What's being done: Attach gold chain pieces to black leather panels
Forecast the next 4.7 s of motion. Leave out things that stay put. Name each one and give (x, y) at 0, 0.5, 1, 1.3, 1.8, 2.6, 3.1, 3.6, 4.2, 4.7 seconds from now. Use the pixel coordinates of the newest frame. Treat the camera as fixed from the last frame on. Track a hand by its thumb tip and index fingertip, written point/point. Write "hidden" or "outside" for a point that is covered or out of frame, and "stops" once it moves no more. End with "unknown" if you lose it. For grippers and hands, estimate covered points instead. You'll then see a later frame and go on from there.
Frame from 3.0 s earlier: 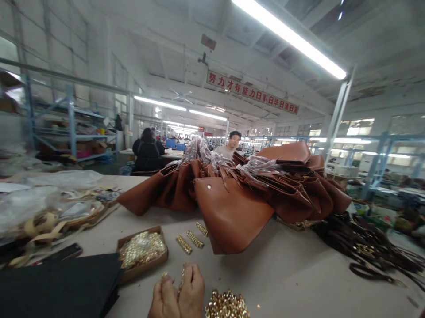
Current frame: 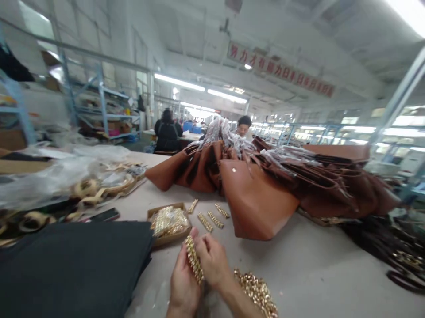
thin gold chain strip: (196, 260) hidden hidden hidden (221, 257) (215, 231) (213, 241) (211, 244) stops
thin gold chain strip: (192, 260) (198, 252) (204, 245) (208, 248) (204, 268) (197, 253) (187, 252) (179, 256) (176, 255) (175, 254)

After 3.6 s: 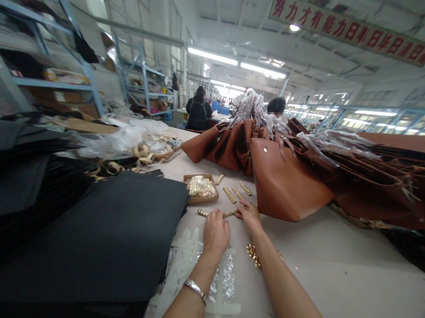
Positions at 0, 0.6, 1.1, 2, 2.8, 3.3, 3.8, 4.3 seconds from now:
thin gold chain strip: (230, 213) (227, 215) (230, 214) (235, 213) (219, 208) stops
thin gold chain strip: (204, 214) (202, 213) (201, 212) hidden (213, 258) (215, 307) outside outside
left hand: (224, 221)/(225, 215) (220, 220)/(222, 210) (219, 218)/(219, 216) (231, 195)/(231, 192) (214, 266)/(220, 260) (213, 313)/(222, 300) outside outside
right hand: (237, 205)/(237, 202) (229, 219)/(227, 211) (221, 217)/(221, 218) (240, 198)/(239, 203) (213, 259)/(212, 251) (220, 312)/(209, 302) outside (155, 311)/(144, 283)

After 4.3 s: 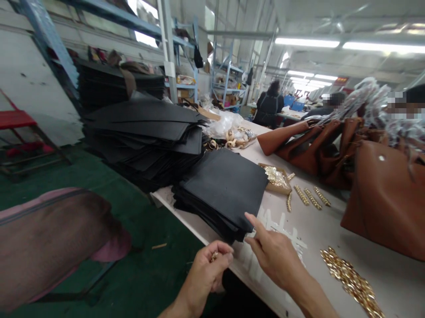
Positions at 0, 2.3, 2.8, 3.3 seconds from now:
thin gold chain strip: (216, 257) hidden hidden (237, 298)
black leather panel: (228, 185) hidden hidden (274, 289)
right hand: (252, 237)/(246, 218) (324, 222)/(317, 215) (353, 261)/(340, 255) (367, 282)/(348, 272)

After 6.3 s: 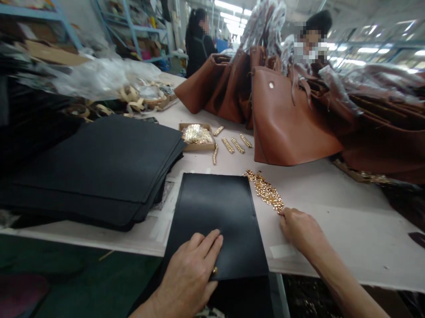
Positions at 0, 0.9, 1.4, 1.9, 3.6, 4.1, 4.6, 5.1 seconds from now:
thin gold chain strip: (214, 270) (212, 270) (211, 269) (212, 268) hidden hidden (183, 206) (177, 233)
black leather panel: (216, 225) (206, 219) (204, 219) (205, 216) (399, 299) outside (378, 226) (330, 201)
small round gold stud: (282, 213) (218, 232) (218, 232) hidden (371, 279) outside hidden hidden
left hand: (205, 274)/(223, 238) (213, 269)/(220, 238) (212, 265)/(220, 239) (213, 266)/(219, 239) unknown
right hand: (285, 217)/(284, 218) (222, 230)/(220, 234) (221, 230)/(220, 235) (220, 231)/(222, 230) outside outside (341, 236)/(343, 224) (241, 205)/(239, 198)

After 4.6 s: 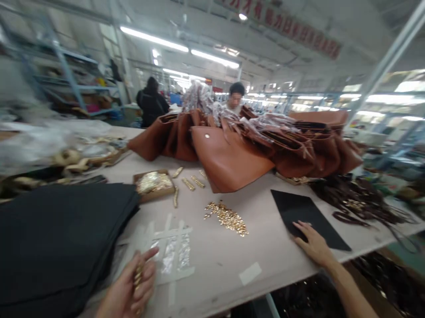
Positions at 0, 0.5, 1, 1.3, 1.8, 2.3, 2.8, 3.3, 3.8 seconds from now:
thin gold chain strip: (138, 275) (127, 314) outside outside outside outside outside hidden hidden
black leather panel: (307, 219) (266, 213) stops
black leather panel: (60, 234) (60, 234) (60, 234) (29, 257) outside outside outside outside outside
left hand: (141, 258)/(154, 256) (134, 277)/(148, 282) outside outside outside outside/(64, 312) outside outside outside
right hand: (293, 238)/(293, 226) (200, 245)/(200, 238) outside/(36, 284) (39, 297)/(50, 294) (65, 302)/(57, 307) outside (91, 310)/(102, 301) (119, 290)/(99, 291) outside

